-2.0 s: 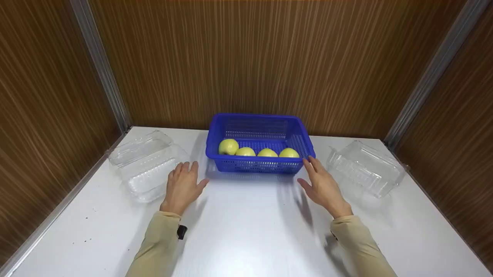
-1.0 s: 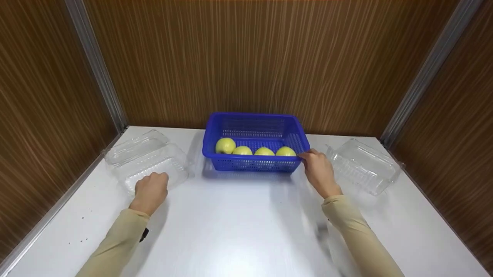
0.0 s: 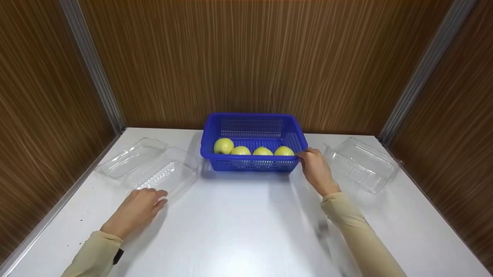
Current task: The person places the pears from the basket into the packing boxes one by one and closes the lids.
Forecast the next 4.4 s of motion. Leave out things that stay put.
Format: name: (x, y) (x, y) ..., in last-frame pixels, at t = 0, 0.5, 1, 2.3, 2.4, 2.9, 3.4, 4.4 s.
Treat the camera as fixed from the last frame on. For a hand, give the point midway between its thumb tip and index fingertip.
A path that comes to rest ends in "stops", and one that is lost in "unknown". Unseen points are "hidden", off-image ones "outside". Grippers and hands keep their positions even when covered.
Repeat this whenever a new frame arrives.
clear plastic clamshell box: (149, 168) (154, 174) (165, 180) (184, 195) (190, 197) (211, 202) (223, 204) (228, 202)
left hand: (169, 198) (172, 204) (185, 210) (183, 210) (189, 211) (217, 218) (229, 221) (236, 220)
right hand: (303, 156) (302, 156) (303, 156) (302, 155) (302, 155) (302, 156) (299, 155) (285, 148)

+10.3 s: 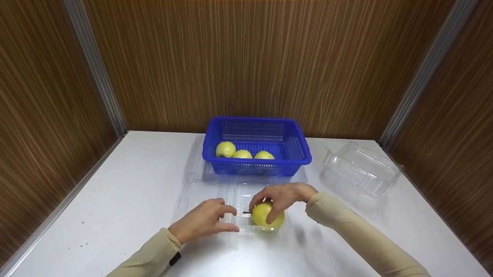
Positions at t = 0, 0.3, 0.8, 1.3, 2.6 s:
right hand: (262, 216) (259, 213) (255, 211) (256, 215) (243, 174)

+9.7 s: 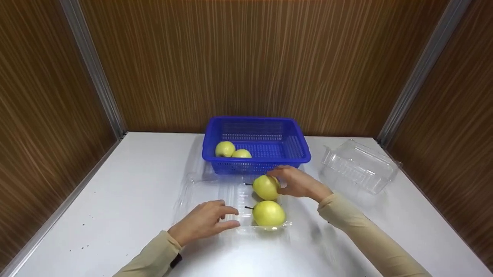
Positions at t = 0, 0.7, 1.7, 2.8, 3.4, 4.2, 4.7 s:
clear plastic clamshell box: (233, 204) (233, 204) (233, 203) (252, 199) (261, 200) stops
left hand: (243, 217) (228, 215) (183, 222) (246, 198) (274, 207) (282, 224) (275, 226)
right hand: (275, 182) (284, 189) (285, 190) (287, 192) (286, 186) (285, 167) (285, 174)

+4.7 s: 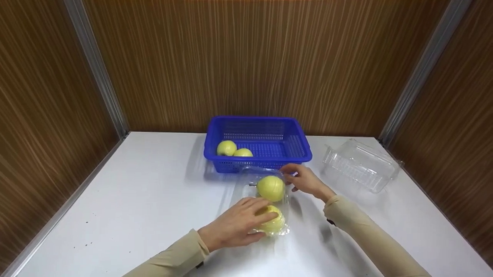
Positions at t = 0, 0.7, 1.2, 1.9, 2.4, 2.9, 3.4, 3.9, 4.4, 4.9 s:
clear plastic clamshell box: (263, 202) (261, 201) (259, 200) (258, 199) (259, 195) (259, 195) (253, 196) (238, 195) (222, 194) (203, 190)
yellow pear: (270, 219) (258, 218) (250, 214) (244, 210) (241, 203) (240, 202) (236, 203) (218, 201) (203, 200) (184, 194)
yellow pear: (271, 189) (277, 193) (279, 197) (278, 201) (278, 203) (278, 203) (272, 205) (257, 205) (239, 205) (219, 202)
left hand: (276, 224) (261, 214) (243, 201) (224, 191) (229, 196) (229, 197) (222, 196) (207, 194) (190, 192) (171, 188)
right hand: (286, 173) (296, 181) (297, 187) (295, 197) (294, 202) (294, 203) (292, 202) (306, 188) (320, 178) (332, 170)

